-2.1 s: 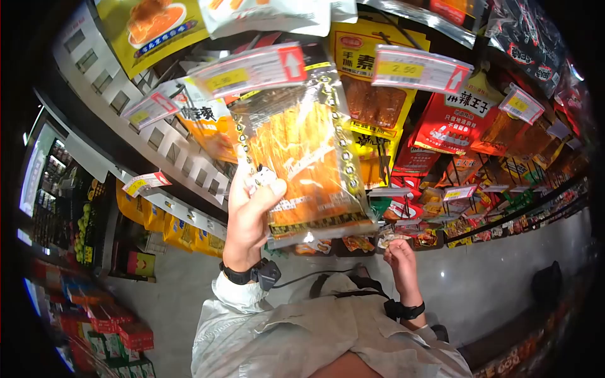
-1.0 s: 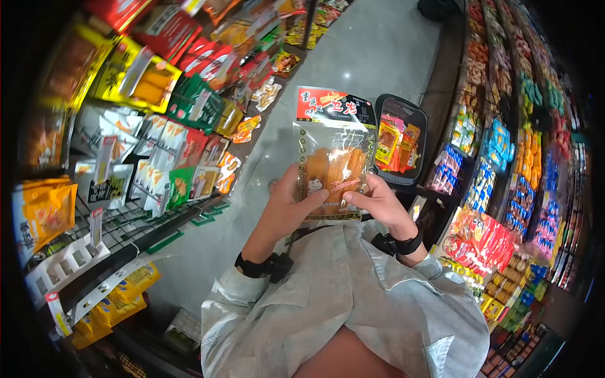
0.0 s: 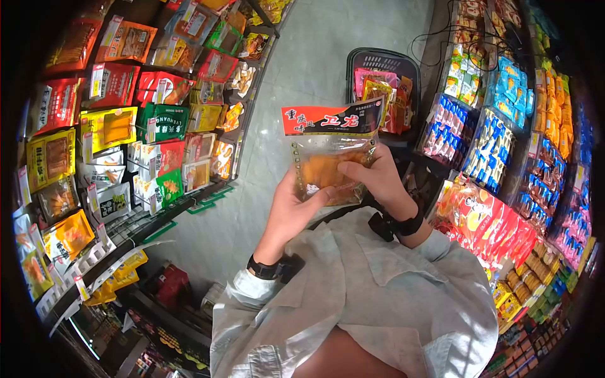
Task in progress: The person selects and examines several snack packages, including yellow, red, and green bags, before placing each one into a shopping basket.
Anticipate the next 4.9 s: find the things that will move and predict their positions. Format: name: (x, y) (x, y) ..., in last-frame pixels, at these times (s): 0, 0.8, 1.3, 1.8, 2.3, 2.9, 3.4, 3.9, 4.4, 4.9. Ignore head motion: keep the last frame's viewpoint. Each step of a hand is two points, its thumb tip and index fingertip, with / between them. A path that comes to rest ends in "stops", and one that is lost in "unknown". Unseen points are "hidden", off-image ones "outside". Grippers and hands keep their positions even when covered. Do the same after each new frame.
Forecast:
clear snack bag with red and black header: (333, 153) (258, 233) (256, 246) (313, 221) (336, 197) (270, 124) (346, 132) (395, 92) (379, 96) (379, 96)
left hand: (330, 191)/(324, 162) (257, 259)/(257, 238) (250, 268)/(253, 248) (305, 250)/(307, 226) (335, 225)/(335, 205) (271, 160)/(273, 142) (287, 157)/(290, 127) (361, 120)/(362, 107) (425, 103)/(426, 95) (387, 115)/(387, 108)
right hand: (340, 165)/(338, 148) (267, 239)/(264, 235) (264, 250)/(261, 242) (326, 227)/(319, 217) (349, 198)/(343, 192) (300, 172)/(323, 134) (339, 138)/(341, 130) (417, 110)/(412, 104) (461, 108)/(465, 102) (428, 95)/(431, 88)

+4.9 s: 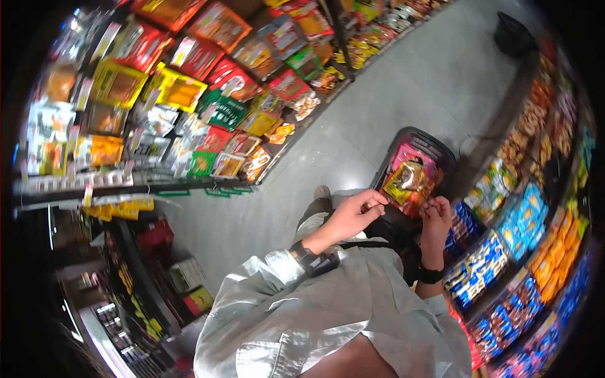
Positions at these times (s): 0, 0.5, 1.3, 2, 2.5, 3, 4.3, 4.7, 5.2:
yellow snack bag with handprint logo: (177, 90) (177, 90) (177, 90) (177, 90) (171, 90) (166, 115) (251, 206) (314, 249) (326, 263)
left hand: (379, 210)/(384, 204) (307, 220)/(311, 214) (206, 224)/(208, 221) (179, 150)/(179, 148) (186, 145)/(187, 142) (172, 142)/(175, 138) (246, 228)/(250, 216) (297, 263)/(300, 248) (309, 273)/(316, 258)
right hand: (429, 205)/(434, 200) (359, 210)/(362, 207) (220, 199)/(215, 196) (194, 93)/(192, 88) (182, 83)/(185, 80) (173, 105)/(175, 101) (246, 226)/(251, 210) (310, 274)/(315, 258) (332, 265)/(336, 251)

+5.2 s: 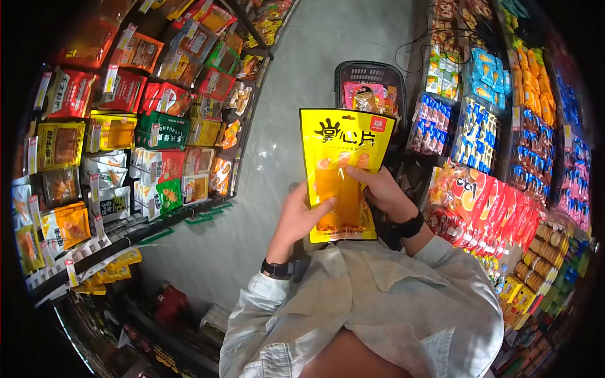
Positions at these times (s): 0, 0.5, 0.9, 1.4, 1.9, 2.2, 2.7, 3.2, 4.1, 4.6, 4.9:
yellow snack bag with handprint logo: (342, 175) (304, 168) (273, 168) (290, 163) (310, 147) (292, 119) (387, 117) (409, 103) (344, 106) stops
left hand: (331, 200)/(328, 181) (260, 179)/(258, 165) (210, 177)/(214, 165) (221, 165)/(225, 155) (275, 135)/(273, 122) (299, 102)/(286, 93) (411, 119)/(414, 96) (393, 116)/(392, 98) (284, 131)/(288, 121) (204, 158)/(210, 149) (188, 170)/(190, 162)
right hand: (350, 169)/(344, 156) (269, 165)/(271, 153) (215, 171)/(222, 155) (230, 162)/(239, 151) (291, 132)/(296, 124) (341, 109)/(356, 87) (406, 98)/(404, 91) (420, 78)/(425, 68) (285, 123)/(272, 118) (208, 151)/(198, 149) (183, 157)/(177, 161)

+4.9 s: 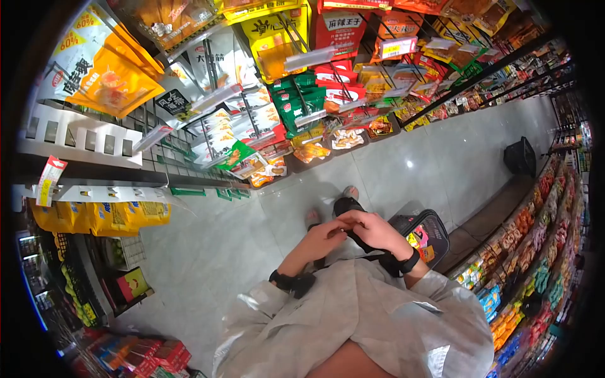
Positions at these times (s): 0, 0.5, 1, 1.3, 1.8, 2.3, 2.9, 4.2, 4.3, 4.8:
red snack bag with crown-shaped top: (341, 33) (341, 33) (337, 47) (349, 53) (382, 90) (403, 167) (455, 246) (396, 301) (397, 301) (434, 312)
left hand: (343, 237)/(348, 228) (322, 156)/(321, 150) (348, 120)/(345, 115) (351, 118)/(349, 113) (360, 126)/(358, 115) (370, 190)/(377, 179) (424, 252)/(427, 241) (375, 310)/(378, 303) (377, 315)/(376, 307) (408, 337)/(416, 327)
right hand: (356, 226)/(343, 217) (360, 95)/(357, 90) (357, 48)/(360, 43) (375, 59)/(370, 53) (407, 108)/(401, 98) (426, 190)/(421, 180) (465, 275)/(458, 257) (412, 324)/(418, 314) (406, 327)/(416, 316) (430, 320)/(428, 311)

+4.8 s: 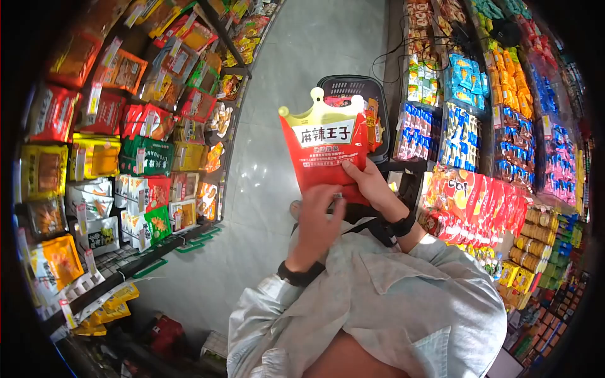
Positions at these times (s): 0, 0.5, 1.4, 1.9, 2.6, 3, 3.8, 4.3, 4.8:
red snack bag with crown-shaped top: (328, 151) (368, 112) (348, 129) stops
left hand: (343, 204)/(337, 186) (352, 139)/(352, 140) (409, 125)/(398, 100) (364, 134)/(364, 128) (294, 154)/(299, 151) (284, 157)/(289, 154) (306, 145)/(299, 137) (309, 138)/(305, 134) (212, 167)/(210, 169)
right hand: (345, 160)/(337, 155) (390, 120)/(382, 112) (419, 114)/(425, 106) (390, 114)/(392, 106) (307, 165)/(308, 157) (290, 162)/(292, 156) (263, 134)/(263, 139) (272, 113)/(272, 119) (222, 137)/(222, 137)

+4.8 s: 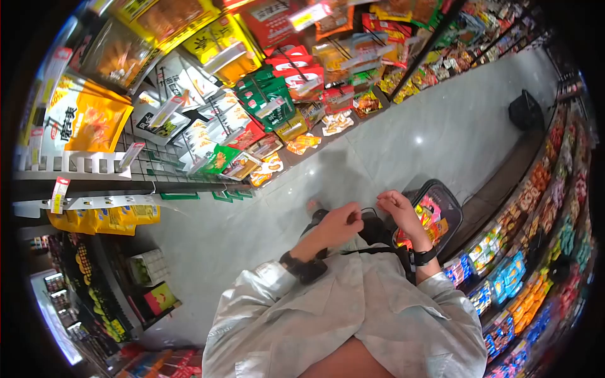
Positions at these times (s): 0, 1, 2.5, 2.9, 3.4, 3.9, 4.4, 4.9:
red vegetarian Beijing duck snack bag: (301, 76) (301, 79) (354, 159) (385, 225) (387, 278) (412, 289) (408, 228) (423, 229)
left hand: (361, 224)/(356, 221) (300, 142)/(299, 151) (313, 181)/(324, 174) (346, 238)/(355, 229) (364, 302)/(369, 292) (388, 324)/(400, 298) (381, 242)/(387, 232) (395, 237)/(402, 232)
right hand: (382, 201)/(378, 198) (317, 83)/(319, 79) (370, 182)/(369, 172) (375, 243)/(379, 234) (376, 314)/(375, 305) (378, 323)/(396, 312) (401, 273)/(415, 261) (407, 260)/(412, 252)

